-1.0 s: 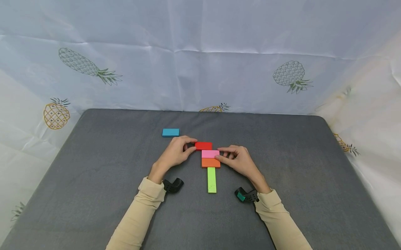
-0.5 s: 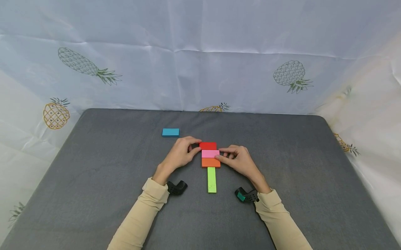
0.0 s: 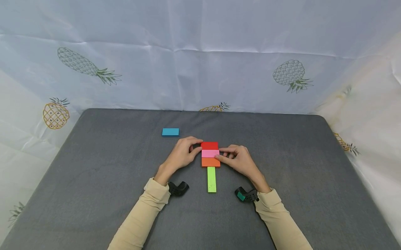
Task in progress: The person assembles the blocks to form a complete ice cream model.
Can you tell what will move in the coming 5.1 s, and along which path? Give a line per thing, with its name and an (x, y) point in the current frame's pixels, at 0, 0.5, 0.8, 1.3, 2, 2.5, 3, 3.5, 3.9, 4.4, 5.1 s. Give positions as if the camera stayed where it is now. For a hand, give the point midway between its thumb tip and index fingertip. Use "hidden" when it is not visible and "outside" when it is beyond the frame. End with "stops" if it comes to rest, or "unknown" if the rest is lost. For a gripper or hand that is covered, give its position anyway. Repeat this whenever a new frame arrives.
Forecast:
blue rectangular block: (170, 132) (170, 132) (170, 132) (170, 132) (171, 132) (170, 132) (171, 133) (178, 134) (188, 136) (193, 138) (198, 138)
left hand: (203, 146) (203, 146) (202, 145) (184, 133) (168, 131) (167, 131) (168, 132) (175, 133) (186, 135) (191, 137) (195, 137)

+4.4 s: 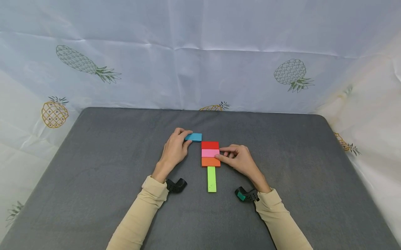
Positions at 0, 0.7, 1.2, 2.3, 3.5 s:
blue rectangular block: (194, 138) (198, 137) (199, 137) (202, 137) (210, 137)
left hand: (191, 137) (195, 137) (197, 137) (194, 136) (201, 137)

